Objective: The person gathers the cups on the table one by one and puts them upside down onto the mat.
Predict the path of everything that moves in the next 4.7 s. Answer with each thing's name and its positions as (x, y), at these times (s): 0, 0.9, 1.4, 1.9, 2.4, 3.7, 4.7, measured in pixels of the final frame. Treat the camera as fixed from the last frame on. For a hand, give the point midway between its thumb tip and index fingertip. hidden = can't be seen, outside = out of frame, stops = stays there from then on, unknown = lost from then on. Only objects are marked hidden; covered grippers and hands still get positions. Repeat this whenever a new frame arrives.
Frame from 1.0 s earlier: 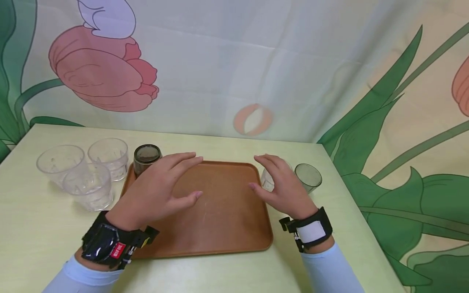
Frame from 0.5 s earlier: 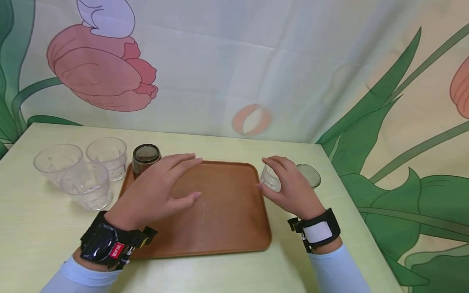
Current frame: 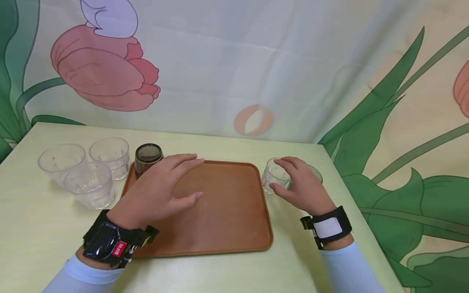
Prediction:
smoky gray glass cup: (312, 176) (312, 176) (312, 176) (312, 176) (306, 186) (305, 186) (313, 181)
right hand: (264, 170) (279, 168) (283, 169) (283, 169) (284, 170) (285, 168) (291, 163)

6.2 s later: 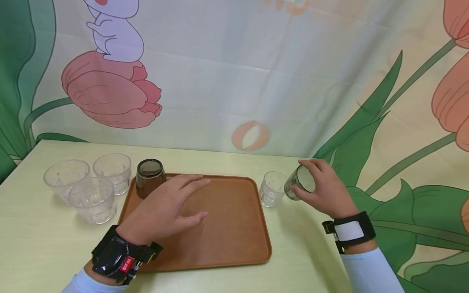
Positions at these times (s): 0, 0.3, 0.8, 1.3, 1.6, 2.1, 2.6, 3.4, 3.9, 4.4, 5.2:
smoky gray glass cup: (300, 182) (292, 185) (283, 187) (272, 187) (264, 188) (253, 193) (241, 199) (227, 199) (224, 198) stops
left hand: (206, 192) (208, 193) (211, 195) (210, 195) (210, 195) (213, 197) (214, 198) (213, 197) (211, 196) (211, 194) (209, 193)
right hand: (284, 172) (278, 174) (269, 176) (259, 175) (252, 177) (242, 182) (231, 187) (222, 189) (220, 189) (218, 189) (226, 191)

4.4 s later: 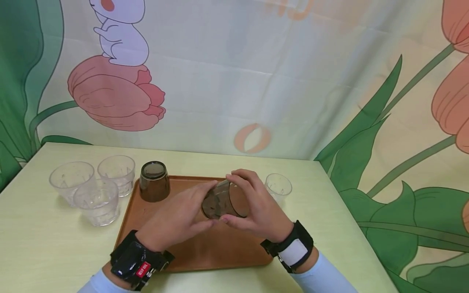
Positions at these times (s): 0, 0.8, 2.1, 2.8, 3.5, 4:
right hand: (221, 191) (229, 193) (233, 194) (232, 193) (229, 194) (227, 195)

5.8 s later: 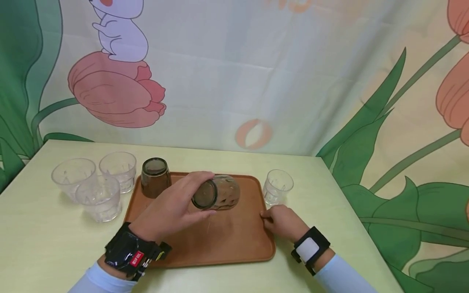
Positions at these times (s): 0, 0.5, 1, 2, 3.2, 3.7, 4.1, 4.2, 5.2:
smoky gray glass cup: (216, 193) (207, 185) (197, 180) (189, 182) stops
left hand: (212, 188) (203, 180) (198, 173) (192, 173) (193, 170) stops

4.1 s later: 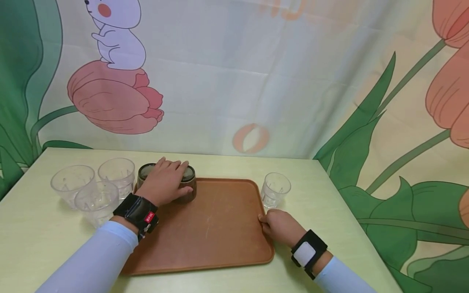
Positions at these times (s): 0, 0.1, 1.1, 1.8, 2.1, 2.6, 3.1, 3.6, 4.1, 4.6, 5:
left hand: (190, 173) (190, 173) (191, 172) (196, 175) (200, 175) (205, 175) stops
right hand: (251, 213) (251, 213) (254, 215) (237, 193) (228, 185) (226, 180) (224, 177) (222, 179) (223, 181) (224, 180) (227, 178)

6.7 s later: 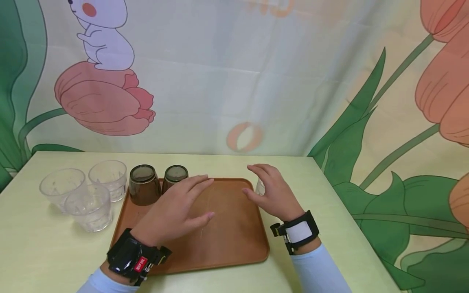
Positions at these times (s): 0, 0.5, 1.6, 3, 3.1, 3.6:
left hand: (211, 191) (213, 194) (217, 201) (220, 207) stops
right hand: (240, 175) (244, 175) (253, 175) stops

